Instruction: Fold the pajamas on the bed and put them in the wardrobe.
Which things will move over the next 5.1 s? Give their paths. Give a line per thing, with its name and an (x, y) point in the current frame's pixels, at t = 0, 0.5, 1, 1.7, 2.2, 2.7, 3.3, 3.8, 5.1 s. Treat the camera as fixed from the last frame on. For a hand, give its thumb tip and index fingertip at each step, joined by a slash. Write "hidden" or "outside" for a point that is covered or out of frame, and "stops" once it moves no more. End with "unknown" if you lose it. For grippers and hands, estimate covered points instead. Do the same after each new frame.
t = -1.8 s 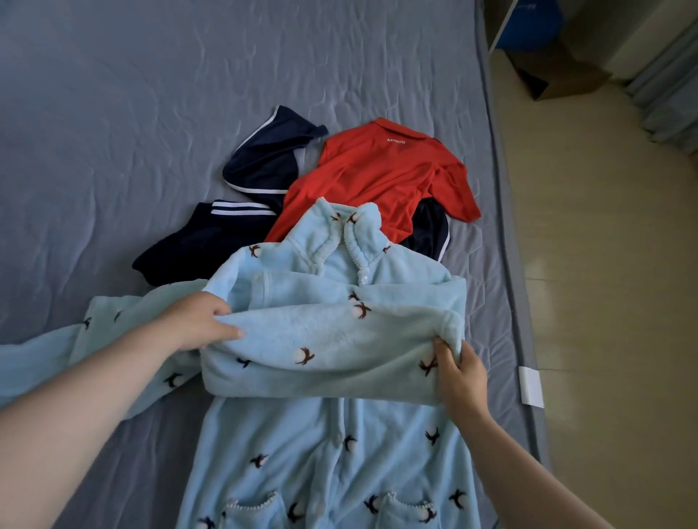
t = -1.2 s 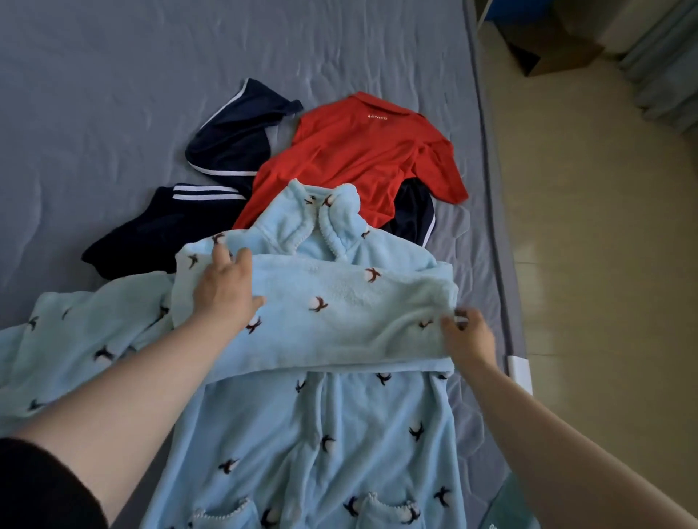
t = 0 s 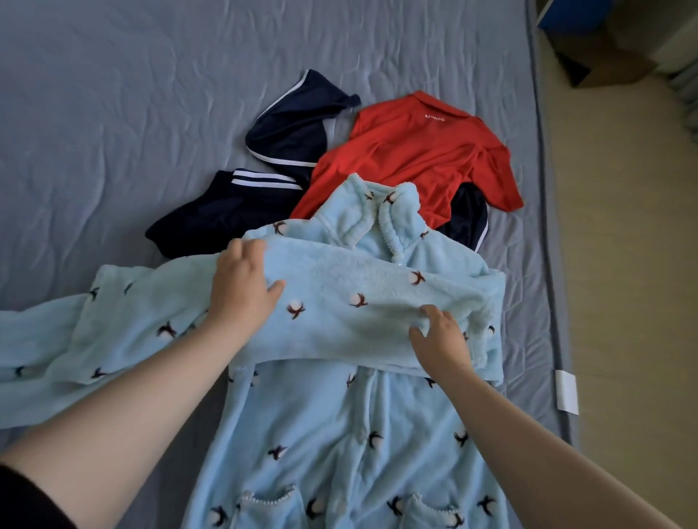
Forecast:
light blue fleece pajama top: (360, 354) (366, 342) (367, 340) (367, 345) (373, 398) (359, 517) (351, 509) (351, 510) (365, 465)
left hand: (280, 282)/(260, 251) (326, 262)/(312, 227) (330, 280)/(313, 210) (317, 275)/(310, 241) (298, 296)/(292, 273) (276, 492)/(273, 457) outside outside (319, 385)/(319, 348)
right hand: (415, 325)/(421, 306) (433, 285)/(450, 246) (420, 288)/(449, 241) (438, 296)/(458, 282) (481, 337)/(498, 334) (468, 512)/(481, 503) outside outside (435, 389)/(438, 367)

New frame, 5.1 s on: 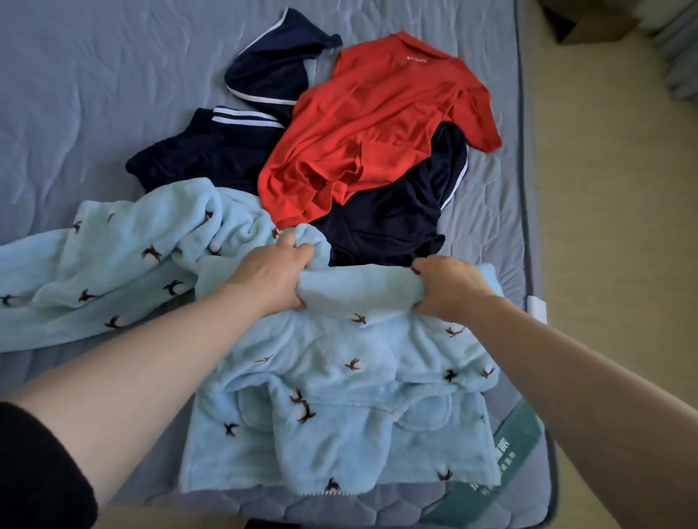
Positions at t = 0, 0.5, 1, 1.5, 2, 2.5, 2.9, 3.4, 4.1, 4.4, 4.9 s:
light blue fleece pajama top: (347, 371) (354, 418) (349, 439) (347, 436) (337, 444) (336, 448) (311, 485) hidden hidden hidden hidden
left hand: (301, 296)/(301, 264) (282, 438)/(287, 418) (306, 469)/(279, 492) (313, 483)/(240, 418) (311, 521)/outside (320, 469)/(323, 447) (278, 526)/(278, 485) unknown
right hand: (413, 300)/(416, 280) (425, 447)/(420, 409) (393, 493)/(410, 470) (391, 481)/(430, 389) (338, 442)/(345, 355) (333, 441)/(331, 366) (314, 481)/(333, 400) unknown

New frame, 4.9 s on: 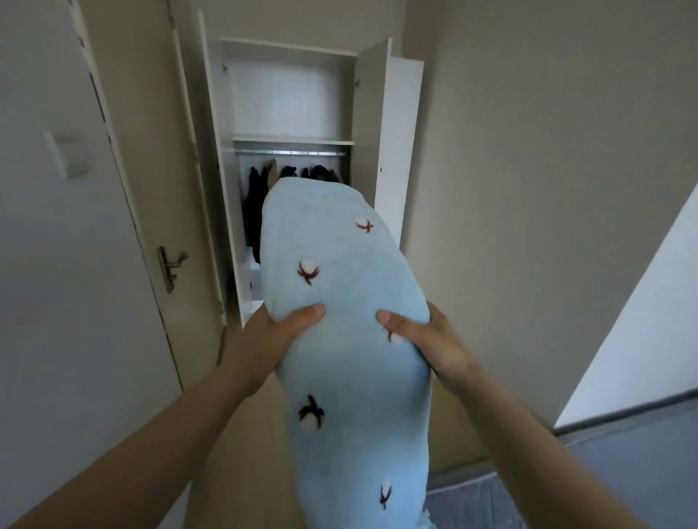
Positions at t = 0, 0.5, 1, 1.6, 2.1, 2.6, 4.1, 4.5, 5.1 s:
light blue fleece pajama top: (349, 351) (300, 244) (299, 199) (299, 170) (301, 157) (289, 142) (258, 137) (260, 129) (259, 130)
left hand: (322, 309)/(321, 289) (281, 215)/(283, 209) (286, 178)/(286, 174) (288, 154)/(288, 152) (292, 145)/(291, 143) (279, 129)/(277, 128) (252, 113)/(248, 118) (259, 122)/(256, 120) (258, 130)/(253, 125)
right hand: (379, 317)/(383, 323) (319, 218)/(325, 224) (312, 181)/(318, 183) (308, 155)/(312, 156) (309, 145)/(310, 144) (295, 131)/(297, 133) (263, 117)/(269, 125) (265, 123)/(266, 118) (263, 129)/(262, 122)

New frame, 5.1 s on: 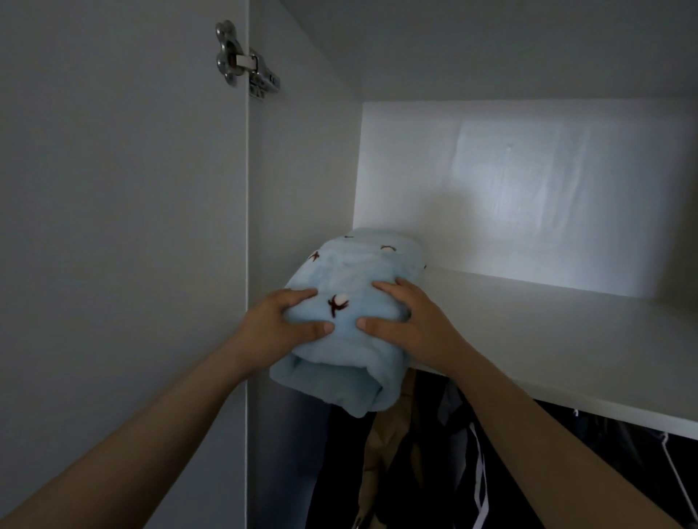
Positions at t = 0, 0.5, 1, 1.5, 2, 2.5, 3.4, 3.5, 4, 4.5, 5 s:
light blue fleece pajama top: (349, 311) (353, 272) (349, 264) (343, 267) (343, 267) hidden hidden hidden hidden hidden hidden
left hand: (333, 326)/(325, 291) (341, 272)/(333, 260) (318, 268)/(307, 254) (338, 308)/(345, 297) (496, 427)/(512, 416) unknown
right hand: (356, 321)/(367, 282) (356, 272)/(364, 257) (338, 299)/(360, 254) (398, 298)/(401, 277) (640, 479)/(653, 442) unknown

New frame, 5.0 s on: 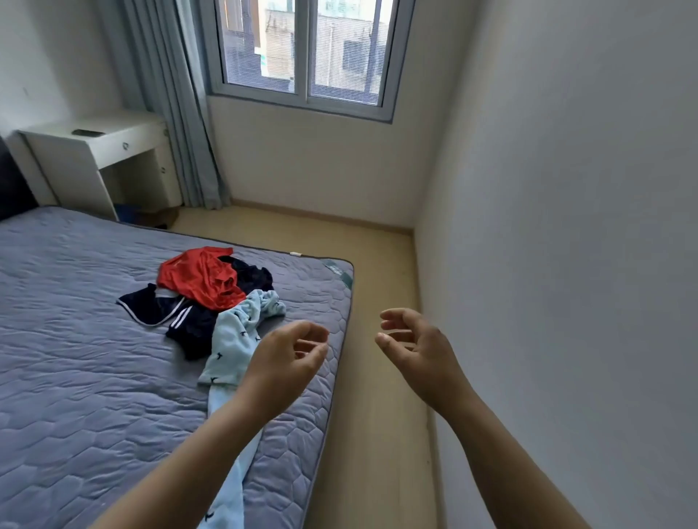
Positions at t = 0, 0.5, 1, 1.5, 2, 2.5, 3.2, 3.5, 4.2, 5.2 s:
light blue fleece pajama pants: (229, 376) (229, 376) (229, 376) (229, 376) (229, 376) (229, 376) (241, 360) (248, 340) (254, 275) (248, 226)
left hand: (325, 346)/(330, 338) (331, 289)/(333, 283) (293, 262)/(294, 257) (263, 266)/(264, 259) (238, 326)/(237, 323) (225, 353)/(224, 354) (242, 337)/(216, 342) (252, 314)/(236, 316) (236, 240)/(226, 235) (204, 196)/(190, 199)
right hand: (375, 332)/(380, 315) (365, 266)/(363, 255) (321, 239)/(318, 234) (280, 244)/(273, 243) (258, 306)/(245, 306) (241, 331)/(221, 327) (250, 325)/(251, 317) (253, 305)/(255, 299) (258, 235)/(244, 226) (203, 149)/(203, 153)

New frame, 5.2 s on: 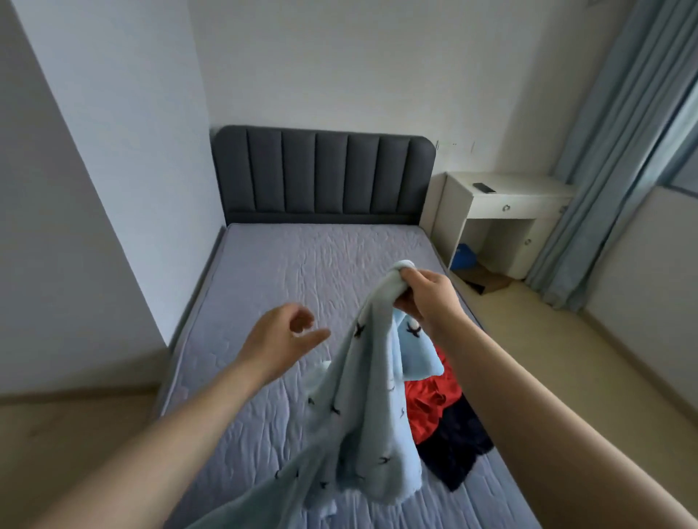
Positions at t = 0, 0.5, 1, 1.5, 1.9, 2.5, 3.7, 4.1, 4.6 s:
light blue fleece pajama pants: (360, 414) (353, 383) (349, 383) (354, 360) (402, 400) (361, 391) (365, 375) (359, 352) (333, 333)
left hand: (328, 333)/(312, 324) (379, 312)/(357, 313) (345, 244)/(350, 263) (305, 213)/(316, 223) (357, 300)/(338, 268) (375, 259)/(374, 263) (366, 233)/(353, 230) (354, 183)/(343, 179) (282, 155)/(267, 152)
right hand: (401, 273)/(391, 280) (397, 184)/(386, 189) (415, 283)/(414, 275) (426, 322)/(421, 328) (392, 248)/(403, 263) (409, 253)/(409, 257) (372, 275)/(384, 246) (361, 304)/(372, 285) (436, 287)/(437, 285)

